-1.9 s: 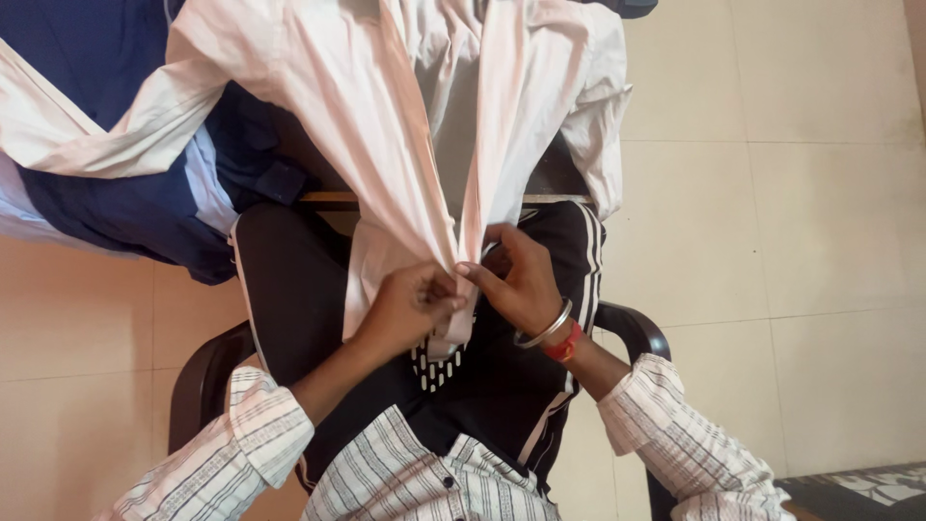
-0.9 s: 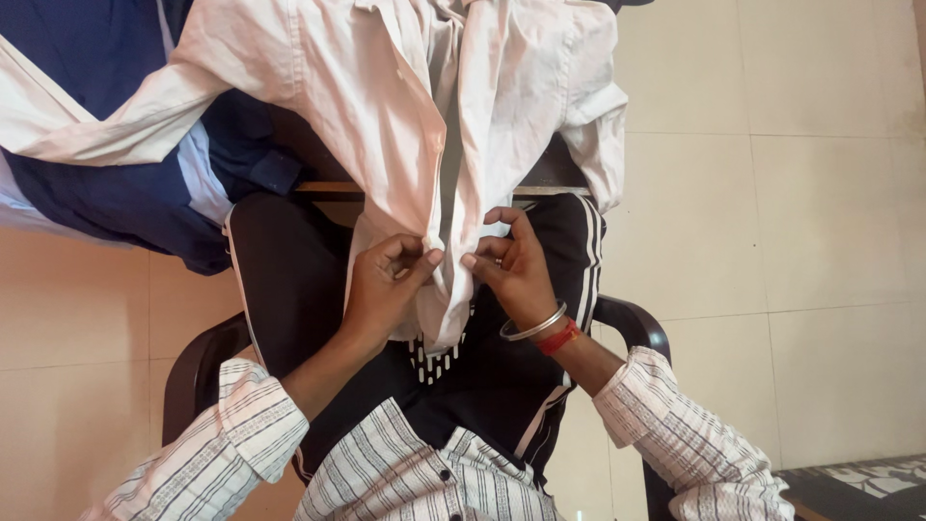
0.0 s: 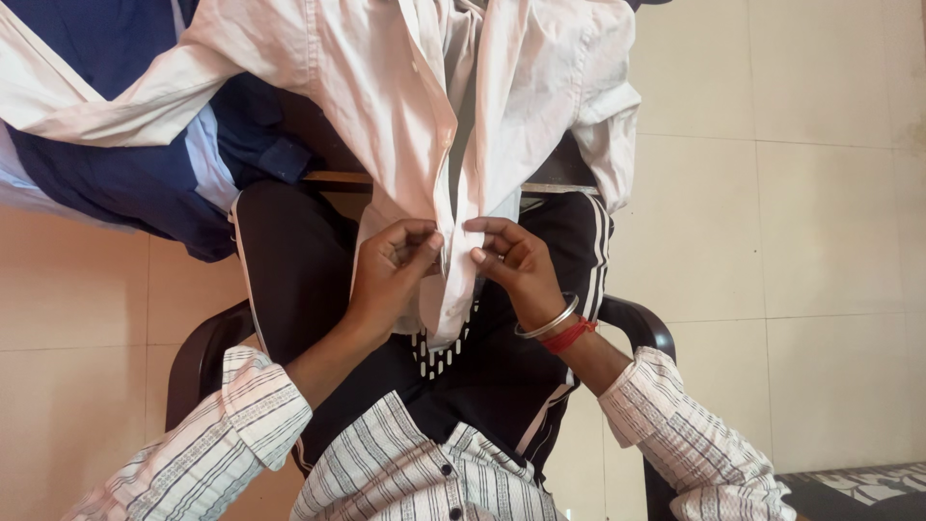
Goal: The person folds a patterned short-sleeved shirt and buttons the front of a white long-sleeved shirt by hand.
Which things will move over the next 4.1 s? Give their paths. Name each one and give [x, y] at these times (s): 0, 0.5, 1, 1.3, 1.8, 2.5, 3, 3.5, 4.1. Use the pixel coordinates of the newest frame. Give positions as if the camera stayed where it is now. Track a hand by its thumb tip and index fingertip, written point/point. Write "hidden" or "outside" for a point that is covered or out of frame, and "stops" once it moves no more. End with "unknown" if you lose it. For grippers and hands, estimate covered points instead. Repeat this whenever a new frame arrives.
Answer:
left hand: [439, 239]/[443, 231] [447, 249]/[444, 246] [439, 242]/[439, 240] [434, 241]/[434, 229] [442, 248]/[440, 236] [463, 291]/[466, 268] [451, 259]/[445, 217] [439, 240]/[446, 222] [462, 270]/[466, 253]
right hand: [472, 255]/[469, 228] [502, 227]/[522, 211] [521, 240]/[521, 229] [527, 227]/[532, 221] [491, 245]/[495, 236] [478, 315]/[474, 308] [510, 282]/[472, 277] [485, 288]/[471, 284] [482, 264]/[478, 260]

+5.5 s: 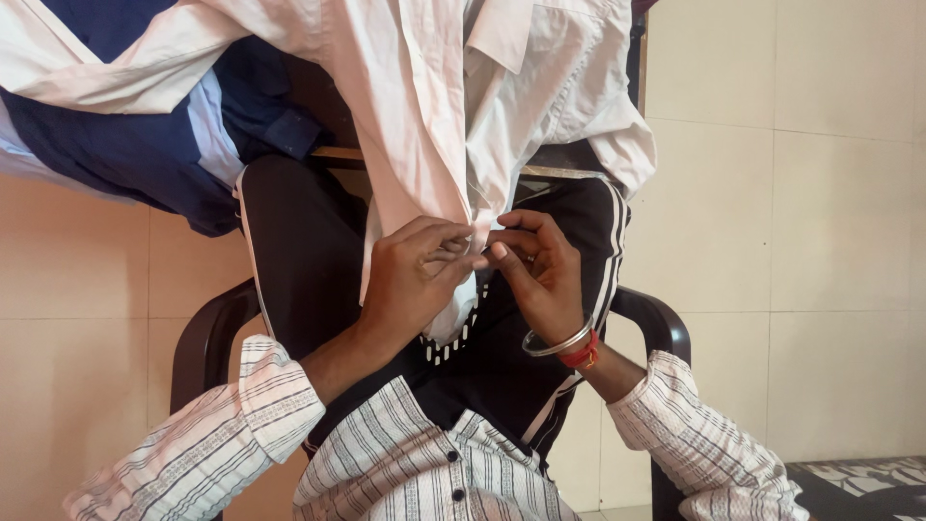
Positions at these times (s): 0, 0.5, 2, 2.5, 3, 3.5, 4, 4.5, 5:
left hand: [481, 261]/[474, 230] [471, 249]/[468, 229] [467, 241]/[469, 232] [469, 246]/[470, 244] [467, 246]/[463, 242] [484, 282]/[477, 272] [448, 216]/[440, 210] [435, 225]/[433, 190] [448, 234]/[449, 202]
right hand: [498, 246]/[503, 221] [493, 250]/[498, 225] [482, 257]/[489, 230] [479, 258]/[486, 235] [480, 253]/[494, 234] [496, 232]/[503, 210] [486, 248]/[499, 210] [501, 226]/[531, 182] [509, 221]/[518, 213]

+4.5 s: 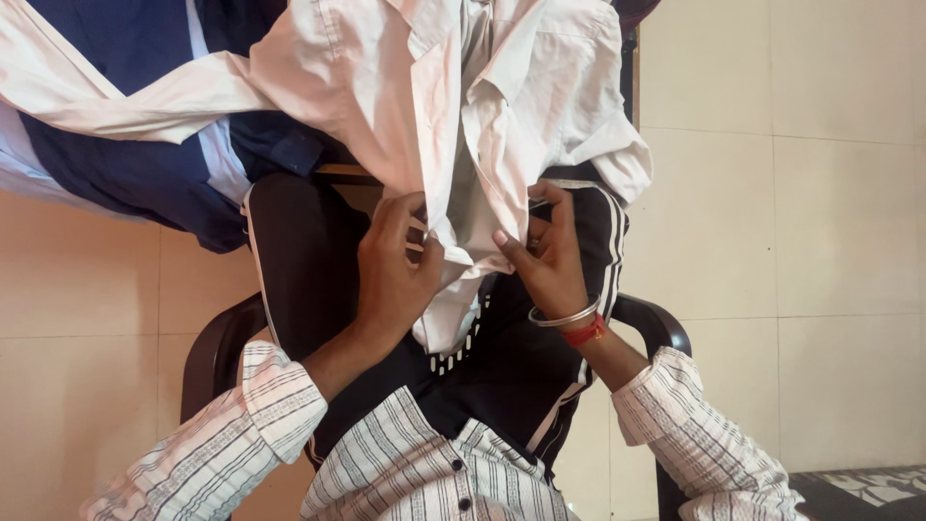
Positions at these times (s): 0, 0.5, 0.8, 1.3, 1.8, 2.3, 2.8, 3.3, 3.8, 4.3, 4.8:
white long-sleeved shirt: [430, 133] [433, 135] [430, 138] [424, 138] [443, 141] [439, 147] [444, 149] [441, 154] [442, 162] stops
left hand: [433, 233]/[430, 200] [446, 242]/[446, 211] [453, 233]/[444, 223] [434, 215]/[422, 204] [473, 256]/[474, 240] [469, 256]/[474, 243] [466, 262]/[474, 246] [475, 266]/[481, 248] [470, 261]/[470, 253] [467, 265]/[469, 259] [453, 257]/[459, 249]
right hand: [498, 233]/[526, 189] [507, 228]/[515, 220] [510, 229]/[522, 222] [504, 247]/[514, 238] [491, 259]/[517, 217] [488, 253]/[510, 216] [484, 253]/[500, 221] [485, 251]/[505, 214] [483, 258]/[501, 226] [483, 261]/[498, 236] [486, 261]/[498, 238]

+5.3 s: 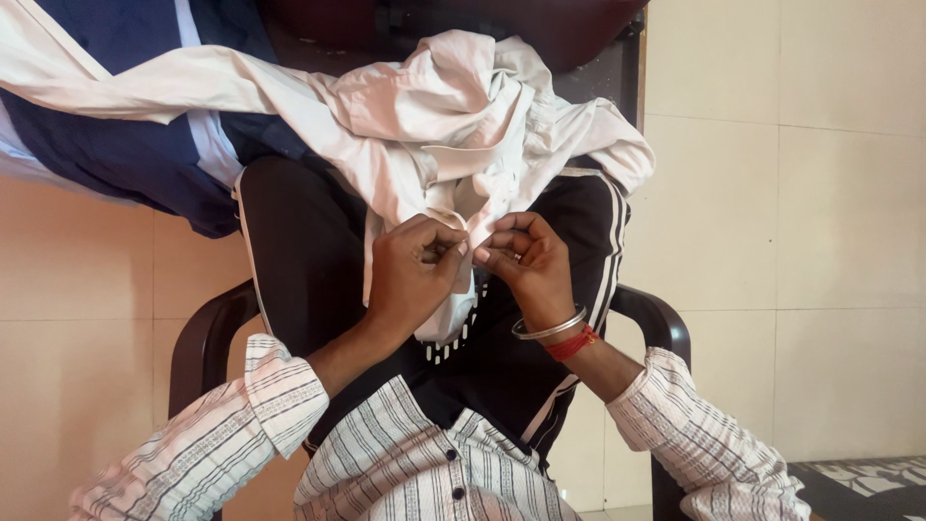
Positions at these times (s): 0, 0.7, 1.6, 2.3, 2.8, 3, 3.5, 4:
left hand: [463, 246]/[464, 238] [468, 247]/[464, 233] [465, 246]/[465, 230] [463, 249]/[462, 242] [462, 249]/[458, 245] [454, 248]/[458, 244] [451, 261]/[469, 241] [465, 252]/[463, 240]
right hand: [484, 252]/[496, 226] [484, 248]/[497, 226] [484, 246]/[489, 232] [471, 255]/[482, 238] [471, 257]/[481, 239] [475, 254]/[484, 240] stops

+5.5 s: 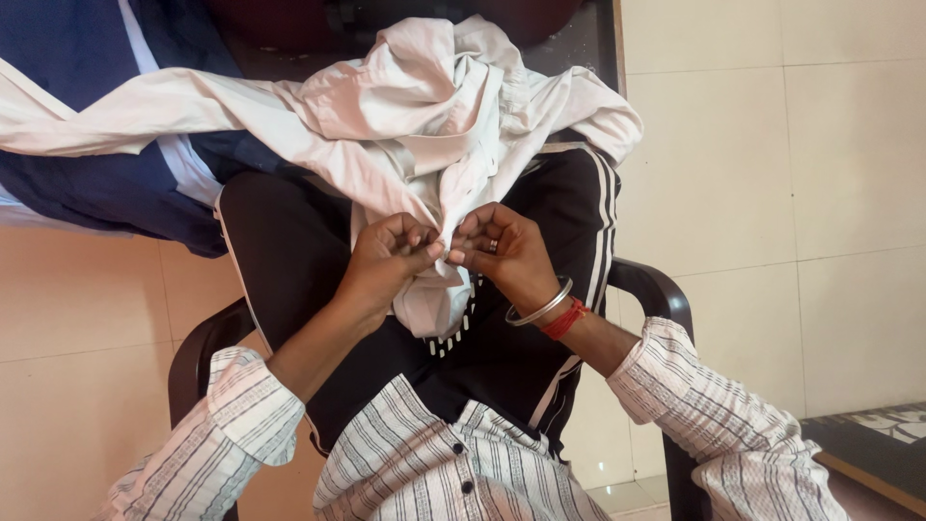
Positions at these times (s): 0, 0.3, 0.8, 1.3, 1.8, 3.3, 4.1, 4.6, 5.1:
white long-sleeved shirt: [428, 146] [428, 147] [428, 148] [430, 155] [424, 159] [423, 166] [427, 164] stops
left hand: [441, 246]/[417, 248] [451, 255]/[435, 259] [444, 259]/[431, 255] [437, 275]/[441, 261] [430, 247]/[430, 211] [434, 233]/[442, 218] [421, 243]/[411, 226] [408, 247]/[409, 228] [371, 217]/[370, 199]
right hand: [455, 254]/[463, 232] [455, 252]/[462, 229] [454, 264]/[460, 234] [487, 216]/[490, 203] [483, 219]/[478, 204] [473, 224]/[473, 214] [513, 199]/[512, 188] [498, 213]/[506, 189] [521, 197]/[530, 177]

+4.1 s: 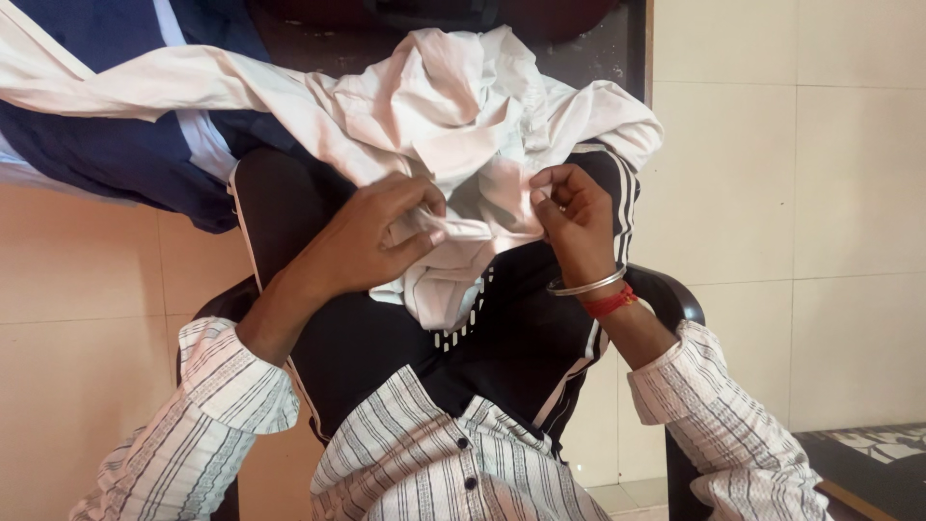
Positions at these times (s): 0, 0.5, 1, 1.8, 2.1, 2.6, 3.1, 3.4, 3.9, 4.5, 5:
left hand: [441, 233]/[432, 215] [427, 235]/[428, 217] [391, 203]/[391, 185] [453, 247]/[469, 220] [467, 247]/[467, 228] [464, 238]/[459, 224] [458, 238]/[460, 230] [460, 237]/[455, 227] [456, 233]/[453, 225] [462, 233]/[454, 228] [488, 256]/[474, 234]
right hand: [534, 195]/[534, 184] [518, 208]/[528, 185] [543, 194]/[554, 175] [495, 228]/[502, 216] [480, 238]/[487, 222] [480, 240]/[486, 220] [472, 241]/[479, 230] [472, 242]/[479, 228] [472, 241]/[480, 227] [485, 235]/[485, 218] [480, 239]/[489, 217]

